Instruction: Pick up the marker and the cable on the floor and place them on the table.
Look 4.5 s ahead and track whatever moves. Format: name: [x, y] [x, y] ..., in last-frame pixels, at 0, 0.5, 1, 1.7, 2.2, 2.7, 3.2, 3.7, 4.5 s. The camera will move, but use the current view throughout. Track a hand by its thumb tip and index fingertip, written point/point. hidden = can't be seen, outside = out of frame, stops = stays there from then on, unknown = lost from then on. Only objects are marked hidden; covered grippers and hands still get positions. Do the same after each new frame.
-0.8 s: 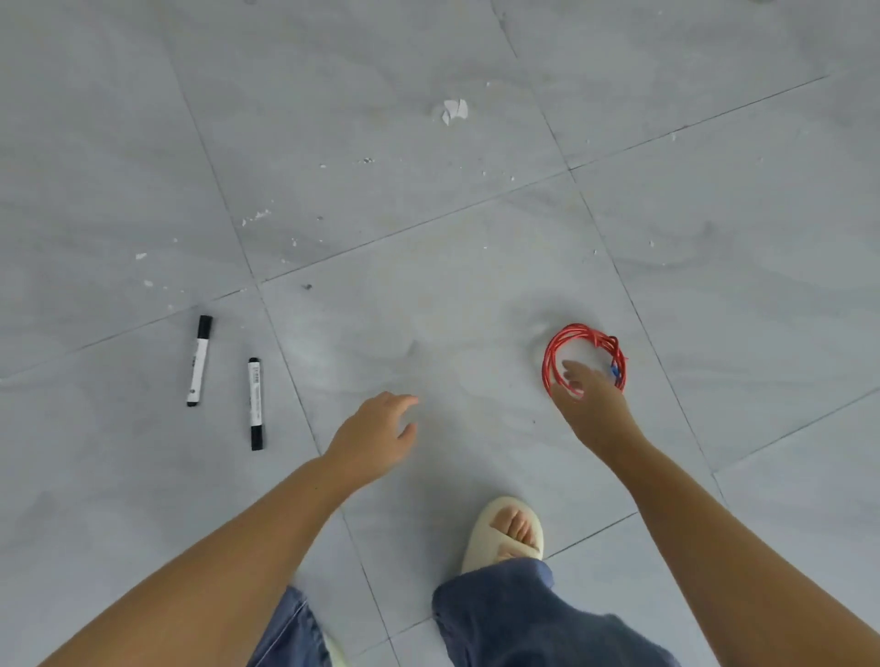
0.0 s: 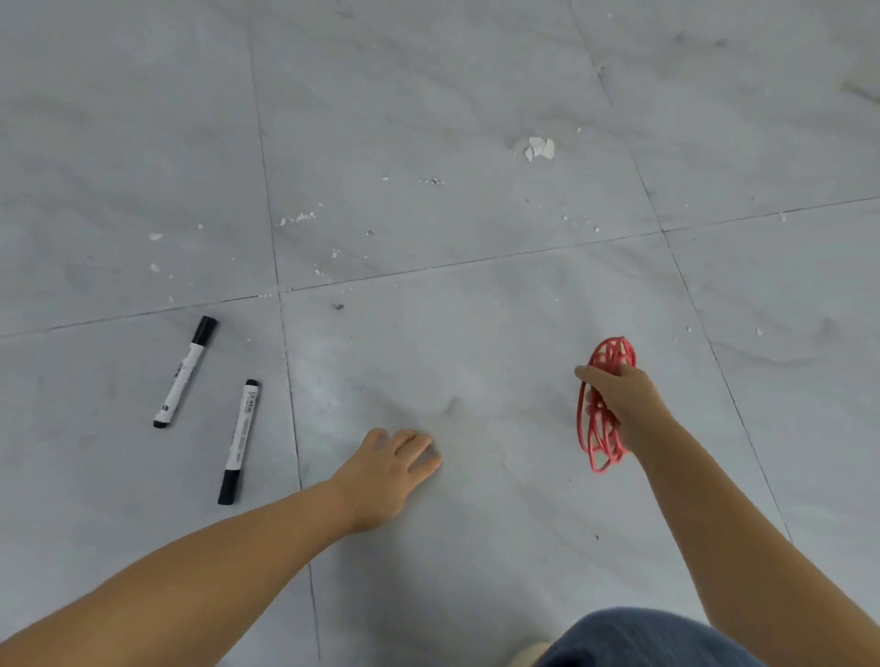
coiled red cable: [605, 403] [397, 352] [404, 380] [345, 310] hidden hidden hidden hidden hidden
white marker with black cap: [186, 371] [186, 371] [183, 368] outside hidden hidden hidden hidden hidden
white marker with black cap: [239, 441] [223, 442] [129, 364] hidden hidden hidden hidden hidden hidden
left hand: [376, 509]/[420, 461] [253, 425]/[234, 414] [176, 371]/[154, 358] outside unknown
right hand: [579, 373]/[588, 384] [387, 358]/[377, 351] [384, 389]/[384, 389] [325, 385]/[290, 390] unknown

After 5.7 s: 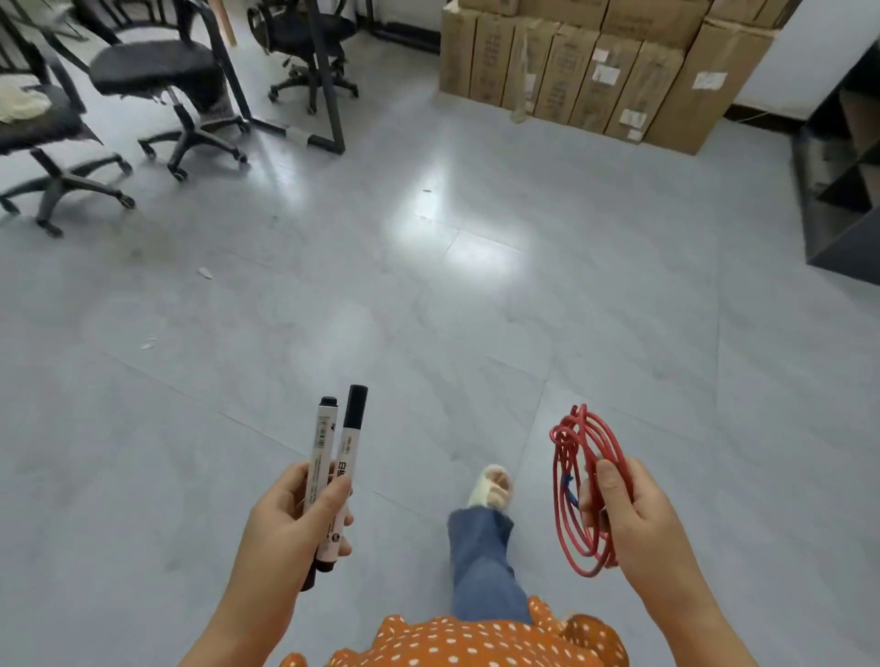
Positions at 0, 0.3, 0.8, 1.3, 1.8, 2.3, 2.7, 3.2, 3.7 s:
coiled red cable: [588, 488] [594, 279] [551, 138] [529, 35] outside outside outside outside outside
white marker with black cap: [341, 477] [415, 267] [430, 132] [433, 24] outside outside outside outside outside
white marker with black cap: [316, 491] [400, 274] [420, 135] [424, 24] outside outside outside outside outside
left hand: [348, 466]/[351, 464] [416, 268]/[418, 274] [431, 130]/[432, 133] [434, 22]/[433, 25] outside outside outside outside outside
right hand: [599, 450]/[579, 470] [599, 264]/[585, 284] [555, 128]/[549, 142] [534, 24]/[525, 39] outside outside outside outside outside

